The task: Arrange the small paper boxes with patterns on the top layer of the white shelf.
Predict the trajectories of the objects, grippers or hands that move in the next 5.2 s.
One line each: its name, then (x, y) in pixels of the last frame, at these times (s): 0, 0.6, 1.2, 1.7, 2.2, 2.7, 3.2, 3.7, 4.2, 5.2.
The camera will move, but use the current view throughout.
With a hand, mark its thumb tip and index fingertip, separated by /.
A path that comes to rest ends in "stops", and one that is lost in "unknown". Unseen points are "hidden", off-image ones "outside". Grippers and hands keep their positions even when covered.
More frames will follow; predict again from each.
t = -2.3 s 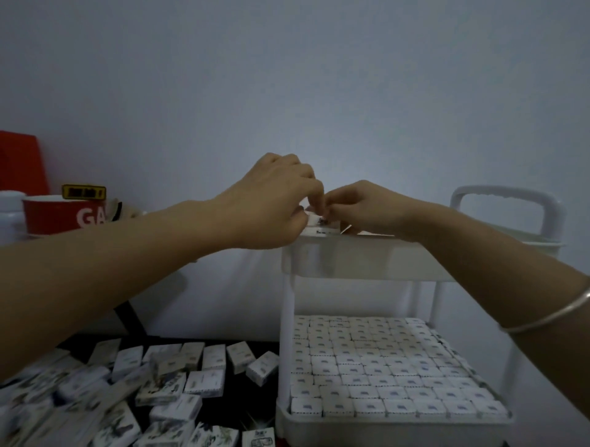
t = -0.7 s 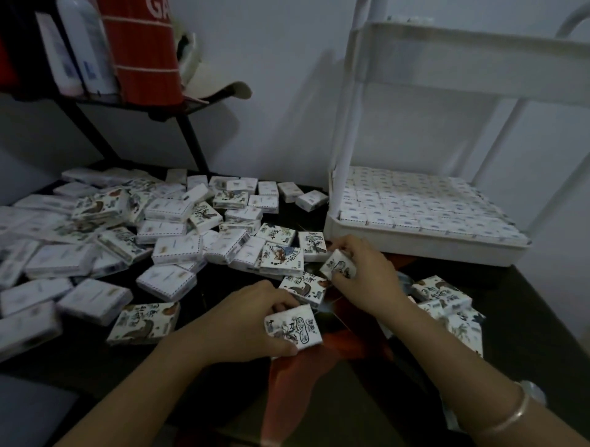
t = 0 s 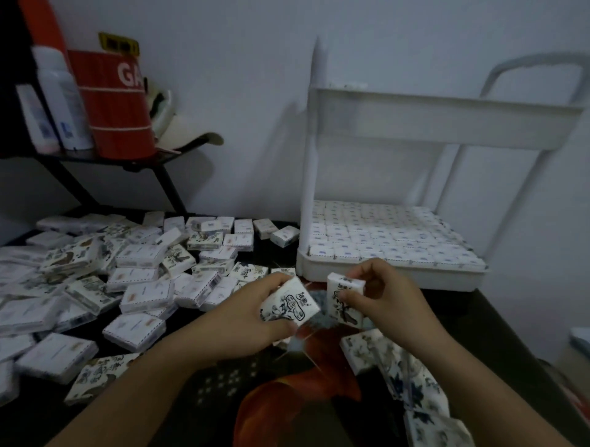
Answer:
white box with black lettering and illustration: (289, 304) (372, 98) (346, 68) (344, 85) stops
white box with dark illustration: (345, 299) (417, 165) (408, 17) (351, 72) (341, 82) stops
white box with blue and brown illustration: (251, 298) (251, 298) (251, 298) (251, 298) (251, 298) (251, 298) (259, 301) (259, 303) (283, 217) (362, 7)
white box with brown animal pattern: (280, 316) (280, 316) (280, 316) (280, 316) (280, 316) (280, 316) (280, 316) (292, 316) (332, 258) (415, 33)
left hand: (298, 323)/(307, 284) (367, 94)/(380, 99) (347, 63)/(358, 42) (341, 85)/(341, 82) (331, 31)/(355, 27) (276, 220)/(284, 220) (249, 285)/(257, 263) (276, 310)/(258, 292) (275, 214)/(293, 186) outside
right hand: (337, 293)/(348, 281) (404, 156)/(413, 142) (410, 19)/(411, 18) (342, 63)/(347, 60) (344, 67)/(333, 82) (358, 54)/(349, 68) (274, 306)/(277, 296) (282, 328)/(292, 288) (322, 248)/(324, 236) (415, 13)/(424, 5)

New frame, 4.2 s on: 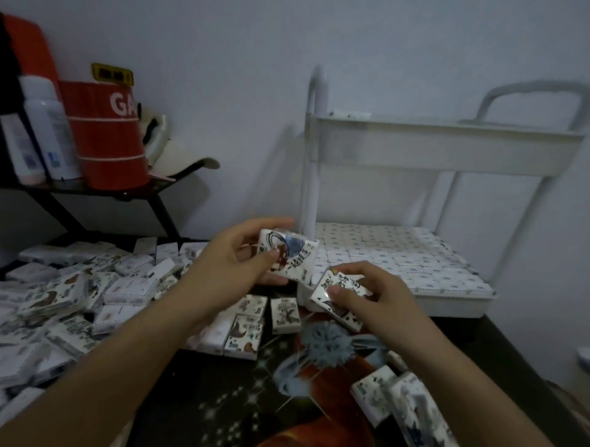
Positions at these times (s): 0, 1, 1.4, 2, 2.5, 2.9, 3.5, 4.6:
white box with blue and brown illustration: (288, 255) (362, 37) (340, 99) (341, 115) (341, 115) (341, 115) hidden hidden
white box with brown animal pattern: (341, 298) (414, 65) (375, 91) (334, 116) (337, 117) (336, 114) hidden hidden
white box with brown pattern and lettering: (244, 335) (244, 335) (244, 335) (244, 335) (244, 335) (244, 335) (244, 335) (263, 363)
white box with dark bird illustration: (286, 314) (286, 314) (286, 314) (286, 314) (286, 314) (286, 314) (286, 314) (318, 349)
left hand: (278, 250)/(296, 220) (386, 14)/(366, 18) (341, 107)/(351, 88) (342, 89)/(347, 91) (311, 86)/(334, 72) (290, 112)/(304, 89) (245, 300)/(257, 295) (267, 360)/(262, 333)
right hand: (328, 284)/(329, 270) (414, 44)/(422, 36) (374, 81)/(385, 74) (350, 118)/(336, 119) (335, 111)/(332, 118) (340, 97)/(335, 105) (283, 286)/(273, 290) (306, 341)/(318, 327)

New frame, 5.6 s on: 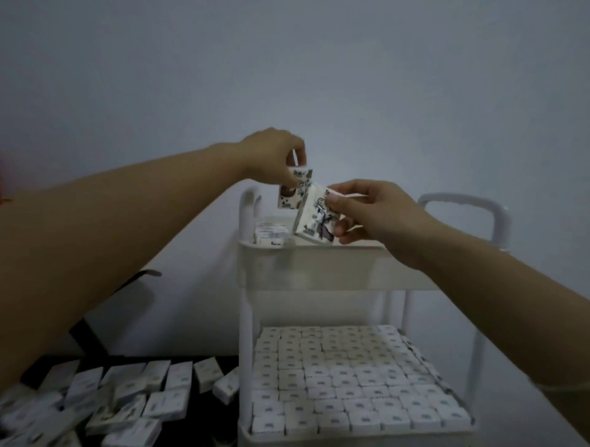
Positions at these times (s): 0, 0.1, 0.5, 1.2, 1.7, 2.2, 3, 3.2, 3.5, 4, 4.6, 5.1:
white box with brown pattern and lettering: (295, 188) (287, 200) (271, 225) (278, 226) hidden hidden hidden hidden hidden hidden hidden hidden
white box with dark bird illustration: (319, 215) (319, 201) (312, 202) (276, 220) hidden hidden hidden hidden hidden hidden hidden hidden
white box with blue floral pattern: outside outside outside outside outside outside outside outside (233, 422) (272, 157) (275, 209) (274, 222)
white box with brown animal pattern: hidden hidden hidden hidden hidden hidden outside outside (319, 441) (320, 255) (328, 184) (298, 213)
left hand: (300, 183)/(303, 164) (294, 195)/(294, 178) (269, 216)/(275, 215) (278, 177)/(286, 184) (187, 312)/(203, 306) outside outside outside (222, 415)/(257, 387) (276, 148)/(277, 131) (273, 210)/(282, 197) (273, 215)/(275, 217)
right hand: (325, 196)/(324, 197) (328, 183)/(327, 181) (308, 186)/(315, 184) (292, 211)/(277, 221) (259, 213)/(244, 216) outside outside outside/(332, 423) (319, 436)/(320, 390) (319, 249)/(330, 231) (330, 174)/(328, 170) (294, 206)/(296, 189)

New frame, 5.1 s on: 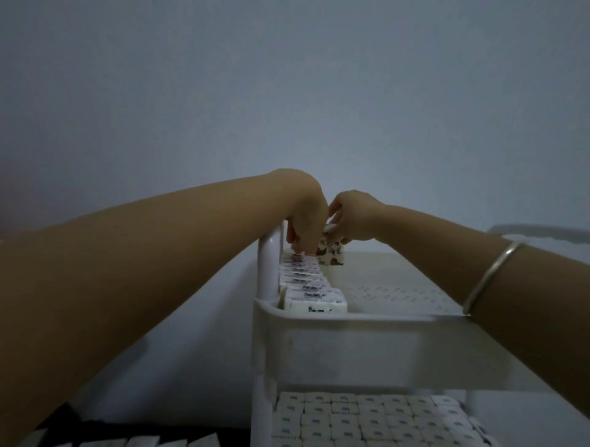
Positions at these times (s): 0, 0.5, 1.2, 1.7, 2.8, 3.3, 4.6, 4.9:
white box with brown animal pattern: (330, 246) (301, 253) hidden hidden hidden hidden hidden hidden
white box with blue floral pattern: hidden hidden hidden hidden outside (331, 172) (296, 252) (300, 255)
white box with blue floral pattern: hidden hidden hidden hidden outside (387, 224) (310, 248) (304, 249)
left hand: (300, 248)/(301, 251) (307, 205)/(313, 208) outside unknown
right hand: (326, 237)/(328, 215) (323, 252)/(301, 247) outside unknown

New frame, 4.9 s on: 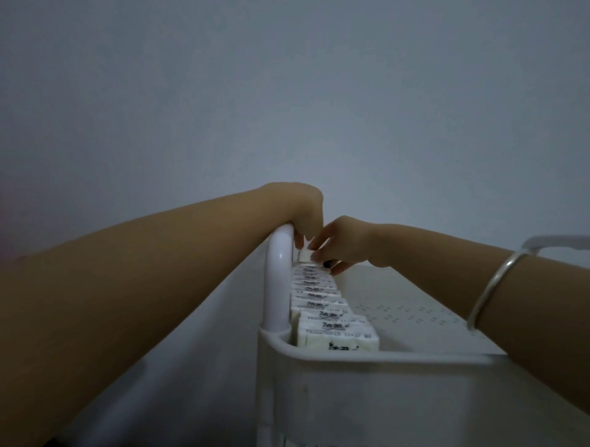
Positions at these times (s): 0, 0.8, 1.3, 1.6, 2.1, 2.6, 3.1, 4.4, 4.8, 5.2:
white box with green leaf pattern: outside outside outside outside hidden hidden (411, 279) (313, 255) (313, 265) (313, 263)
white box with striped airmail border: hidden hidden hidden hidden hidden outside (298, 136) (323, 244) (327, 237) (335, 209)
left hand: (311, 234)/(306, 234) (319, 204)/(330, 212) outside unknown
right hand: (312, 258)/(309, 253) (349, 247)/(328, 244) outside unknown

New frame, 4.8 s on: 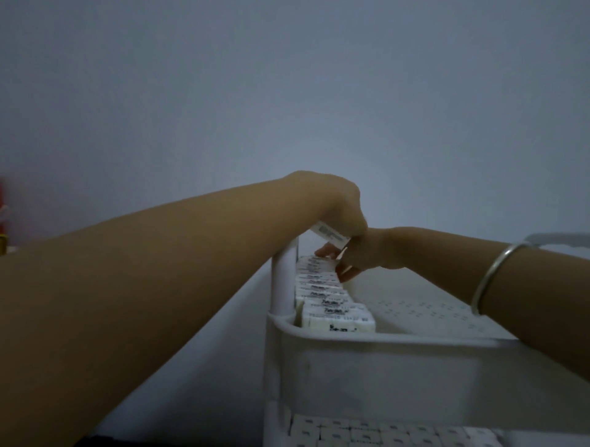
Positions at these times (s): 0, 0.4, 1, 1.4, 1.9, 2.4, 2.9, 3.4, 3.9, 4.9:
white box with striped airmail border: (330, 234) (338, 208) (435, 293) (375, 314) (393, 309) stops
white box with striped airmail border: outside outside outside outside outside outside hidden hidden outside (379, 266)
white box with striped airmail border: hidden hidden hidden hidden hidden outside outside outside hidden (447, 263)
left hand: (359, 219)/(337, 224) (340, 191)/(345, 162) (367, 264)/(412, 252) (279, 310)/(342, 311) outside unknown
right hand: (336, 263)/(321, 257) (373, 207)/(352, 214) (429, 279)/(429, 259) (390, 305)/(378, 295) (435, 315)/(389, 307) outside outside outside outside (425, 232)/(431, 228)

